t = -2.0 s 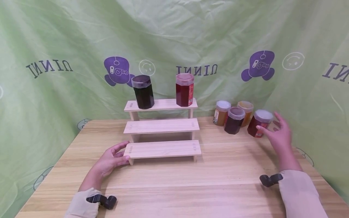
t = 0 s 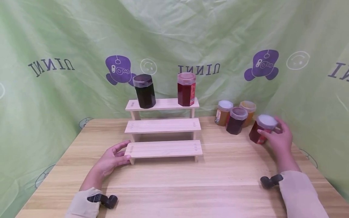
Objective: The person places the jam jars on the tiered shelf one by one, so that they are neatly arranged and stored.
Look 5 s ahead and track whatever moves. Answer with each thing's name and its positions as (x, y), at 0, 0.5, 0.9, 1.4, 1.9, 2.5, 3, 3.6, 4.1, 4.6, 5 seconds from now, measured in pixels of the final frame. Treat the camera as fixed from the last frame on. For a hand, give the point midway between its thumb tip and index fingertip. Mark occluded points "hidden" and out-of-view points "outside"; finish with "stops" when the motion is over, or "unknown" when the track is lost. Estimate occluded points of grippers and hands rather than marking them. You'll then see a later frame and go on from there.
red jam jar with white lid: (262, 129) (263, 131) (262, 134) (259, 134) (255, 133) (250, 133) (246, 134) (239, 136) (234, 138) (229, 138) (223, 138)
right hand: (270, 123) (271, 125) (271, 127) (267, 127) (263, 127) (257, 127) (252, 127) (245, 130) (240, 132) (235, 132) (229, 132)

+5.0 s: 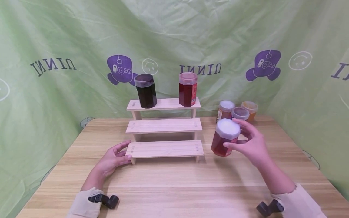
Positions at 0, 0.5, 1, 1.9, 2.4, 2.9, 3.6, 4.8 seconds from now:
red jam jar with white lid: (225, 138) (217, 137) (209, 133) (195, 127) (185, 123) (174, 121) (162, 120) (149, 117)
right hand: (231, 132) (221, 131) (214, 126) (197, 120) (188, 115) (174, 114) (160, 113) (147, 110)

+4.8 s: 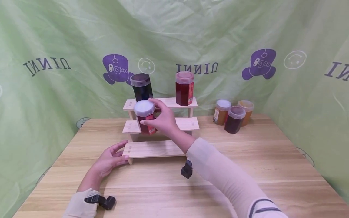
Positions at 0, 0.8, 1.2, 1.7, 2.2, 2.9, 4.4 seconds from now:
right hand: (144, 110) (142, 107) (149, 109) (158, 115) (170, 118) (187, 121) (229, 120)

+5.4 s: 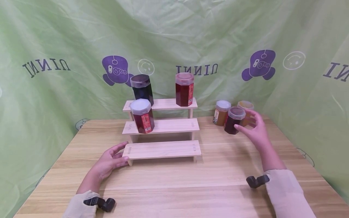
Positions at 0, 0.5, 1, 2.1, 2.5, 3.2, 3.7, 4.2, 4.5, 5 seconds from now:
dark purple jam jar with pink label: (234, 121) (234, 121) (234, 120) (234, 121) (233, 123) (229, 127) (227, 128) (224, 129) (222, 130) (219, 128)
right hand: (242, 118) (242, 118) (240, 117) (238, 117) (237, 119) (233, 123) (232, 124) (229, 126) (228, 126) (225, 124)

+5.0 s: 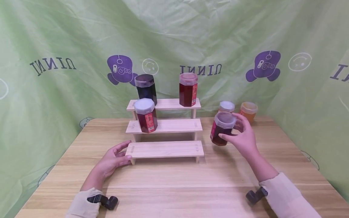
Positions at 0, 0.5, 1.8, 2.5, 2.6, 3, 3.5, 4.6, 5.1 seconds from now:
dark purple jam jar with pink label: (222, 128) (220, 125) (200, 118) (192, 115) stops
right hand: (228, 124) (225, 120) (204, 112) (195, 109) (194, 108) (195, 107) (199, 110) (218, 121) (228, 119)

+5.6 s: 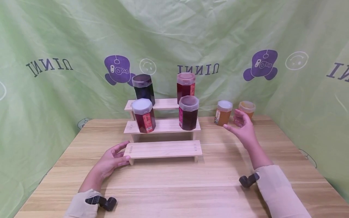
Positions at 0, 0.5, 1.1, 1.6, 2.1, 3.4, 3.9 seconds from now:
right hand: (232, 118) (231, 116) (227, 111) (227, 110) (227, 108) (226, 112) (225, 113)

